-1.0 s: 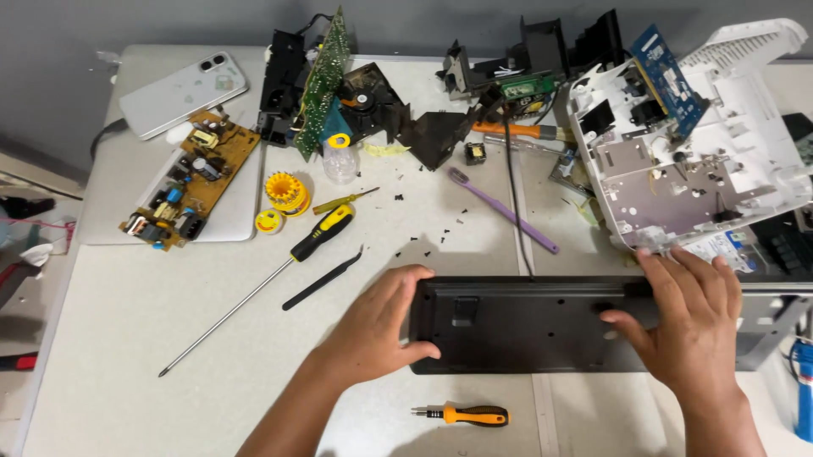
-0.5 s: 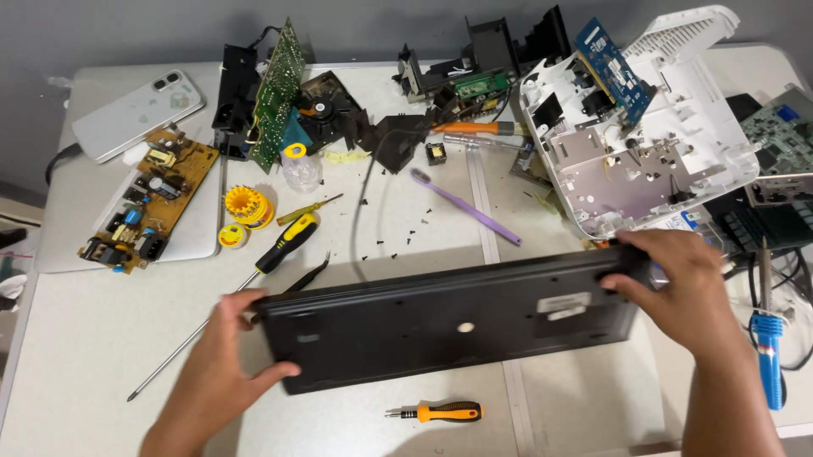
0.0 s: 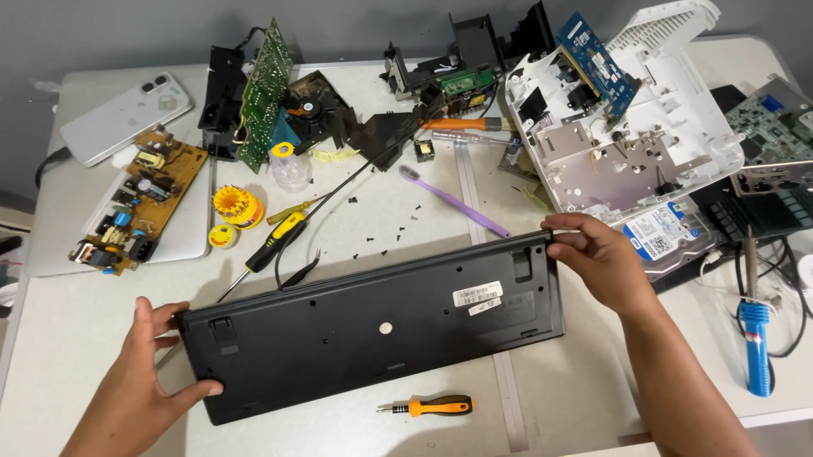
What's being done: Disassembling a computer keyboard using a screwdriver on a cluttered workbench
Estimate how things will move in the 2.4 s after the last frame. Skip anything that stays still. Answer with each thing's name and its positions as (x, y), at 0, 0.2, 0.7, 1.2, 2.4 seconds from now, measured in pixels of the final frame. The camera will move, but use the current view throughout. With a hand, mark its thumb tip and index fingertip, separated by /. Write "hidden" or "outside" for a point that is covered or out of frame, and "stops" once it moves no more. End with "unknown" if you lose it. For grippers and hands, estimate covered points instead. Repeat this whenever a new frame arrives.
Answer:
black computer keyboard: (379, 326) (383, 336) (417, 348) (413, 350) (420, 340)
left hand: (213, 384)/(137, 285) (218, 401)/(157, 297) (260, 422)/(228, 317) (256, 416)/(223, 316) (257, 301)/(260, 286)
right hand: (552, 249)/(548, 222) (550, 257)/(544, 236) (549, 276)/(542, 243) (541, 276)/(533, 250) (533, 281)/(530, 254)

